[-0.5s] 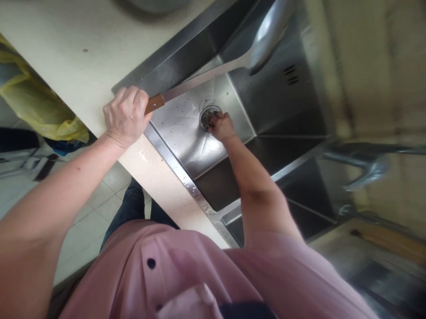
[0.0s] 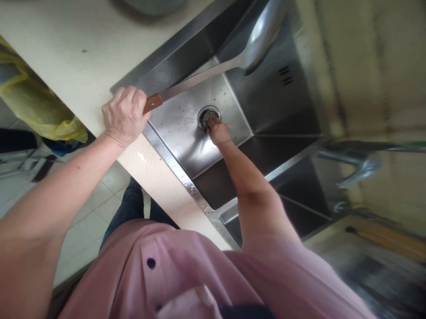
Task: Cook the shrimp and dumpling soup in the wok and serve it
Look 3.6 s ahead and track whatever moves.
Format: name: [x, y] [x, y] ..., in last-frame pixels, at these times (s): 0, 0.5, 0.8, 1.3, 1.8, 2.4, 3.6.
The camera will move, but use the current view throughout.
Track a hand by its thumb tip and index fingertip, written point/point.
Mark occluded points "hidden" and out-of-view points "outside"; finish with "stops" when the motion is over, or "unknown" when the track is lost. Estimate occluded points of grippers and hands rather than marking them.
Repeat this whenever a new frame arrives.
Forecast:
metal spatula with wooden handle: [210, 72] [210, 72] [209, 72] [210, 71] [211, 70] [201, 75] [203, 107]
round metal sink strainer: [209, 118] [209, 117] [209, 118] [209, 118] [208, 118] [220, 114] [229, 117]
left hand: [151, 112]/[145, 104] [154, 110]/[146, 104] [153, 108]/[145, 101] [159, 107]/[146, 99] [158, 108]/[145, 100] [151, 109]/[145, 99] [140, 134]/[136, 127]
right hand: [208, 128]/[205, 124] [208, 129]/[205, 125] [210, 128]/[206, 123] [211, 127]/[209, 122] [209, 126]/[207, 120] [216, 124]/[214, 117] [223, 129]/[222, 123]

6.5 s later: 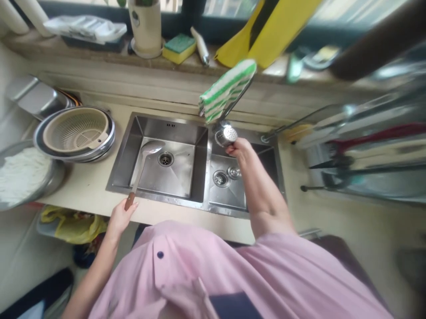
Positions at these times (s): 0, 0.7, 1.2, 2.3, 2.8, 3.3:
round metal sink strainer: [226, 136] [181, 145] [185, 141] [169, 169] [166, 159] [165, 156]
left hand: [138, 203]/[134, 207] [138, 195]/[133, 201] [141, 194]/[136, 200] [138, 194]/[134, 200] [138, 196]/[133, 203] [141, 193]/[135, 199]
right hand: [224, 135]/[232, 138] [186, 142]/[188, 148] [191, 138]/[190, 141] [170, 163]/[171, 165] [166, 167]/[168, 160] [196, 147]/[196, 147]

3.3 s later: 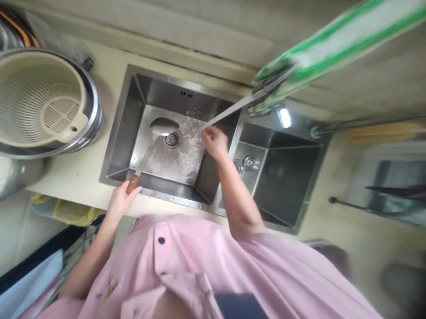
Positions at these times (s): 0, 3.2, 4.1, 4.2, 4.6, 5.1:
metal spatula with wooden handle: [148, 154] outside outside outside outside outside
left hand: [141, 187]/[133, 191] outside outside outside outside outside
right hand: [216, 132]/[216, 131] outside outside outside outside outside

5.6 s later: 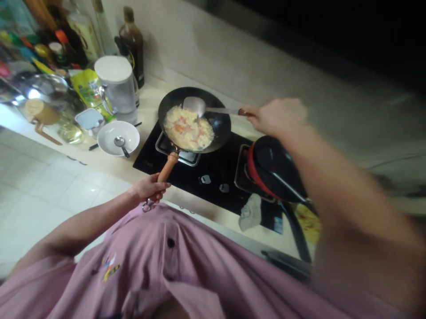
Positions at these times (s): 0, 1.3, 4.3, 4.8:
black wok with wooden handle: [194, 121] [172, 120] [174, 117] [177, 116]
right hand: [247, 118]/[246, 112] [233, 103]/[238, 115] unknown

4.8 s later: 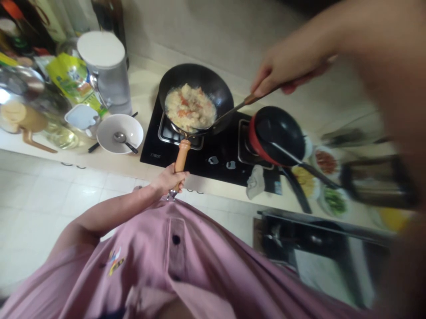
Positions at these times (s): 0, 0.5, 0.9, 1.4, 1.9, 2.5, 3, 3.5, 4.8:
metal spatula with wooden handle: hidden hidden [212, 119] [217, 132] [215, 129] [219, 123] [211, 112] [204, 117] [204, 105]

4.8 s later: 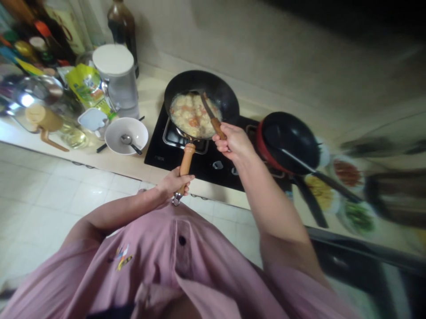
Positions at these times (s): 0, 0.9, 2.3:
metal spatula with wooden handle: [208, 110] [234, 102] [212, 113]
right hand: [219, 126]/[218, 127] [240, 134]/[238, 129] [225, 128]/[223, 123]

